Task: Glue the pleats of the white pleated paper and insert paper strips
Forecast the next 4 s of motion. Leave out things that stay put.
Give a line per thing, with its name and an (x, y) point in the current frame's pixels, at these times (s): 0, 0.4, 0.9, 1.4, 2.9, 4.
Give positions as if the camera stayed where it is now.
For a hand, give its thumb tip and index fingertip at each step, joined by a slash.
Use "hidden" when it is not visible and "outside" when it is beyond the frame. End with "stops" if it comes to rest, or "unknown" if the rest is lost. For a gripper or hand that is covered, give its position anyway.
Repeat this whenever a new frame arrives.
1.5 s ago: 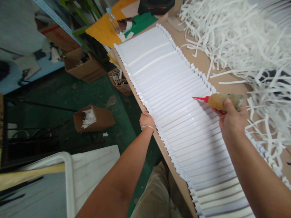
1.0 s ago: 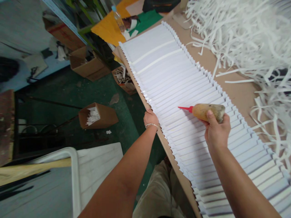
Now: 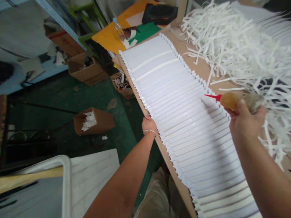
glue bottle with red nozzle: (212, 110) (234, 97) (221, 102) (198, 114) (227, 94) (197, 108)

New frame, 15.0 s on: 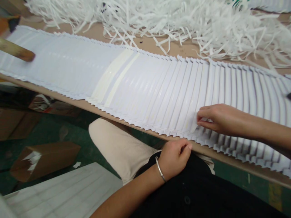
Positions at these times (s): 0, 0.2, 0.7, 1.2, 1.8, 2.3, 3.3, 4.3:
white paper strip: (195, 125) (194, 124) (194, 122) (200, 103) (198, 100) (200, 93) (199, 95) (201, 96)
left hand: (191, 146)/(190, 154) (189, 144)/(192, 146) (186, 142)/(193, 133) (185, 143)/(191, 132) (184, 143)/(191, 133) (181, 143)/(191, 132) (182, 141)/(188, 134) (185, 140)/(192, 136)
right hand: (198, 123)/(203, 125) (198, 121)/(202, 124) (197, 121)/(201, 124) (208, 86)/(209, 88) (202, 89)/(204, 89) (209, 66)/(209, 68) (208, 61)/(207, 63) (226, 29)/(221, 38)

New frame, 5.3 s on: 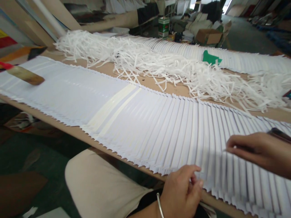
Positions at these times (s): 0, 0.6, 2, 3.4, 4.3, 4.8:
white paper strip: hidden (187, 176) (184, 145) (184, 128) (182, 132) (182, 132)
left hand: (201, 185)/(203, 174) (189, 186)/(190, 197) (176, 183)/(181, 166) (172, 180)/(180, 167) unknown

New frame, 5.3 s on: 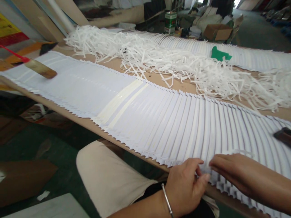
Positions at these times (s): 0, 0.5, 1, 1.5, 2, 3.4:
white paper strip: (214, 162) (185, 166) (181, 155) (182, 151) (185, 133) (186, 125)
left hand: (205, 178)/(205, 169) (184, 173)/(185, 190) (180, 177)/(183, 170) (176, 173)/(181, 159) (174, 173)/(180, 159) (169, 170)/(178, 160)
right hand: (216, 172)/(215, 178) (190, 158)/(193, 162) (186, 149)/(189, 151) (185, 149)/(187, 150) (193, 119)/(195, 120) (195, 100)/(197, 101)

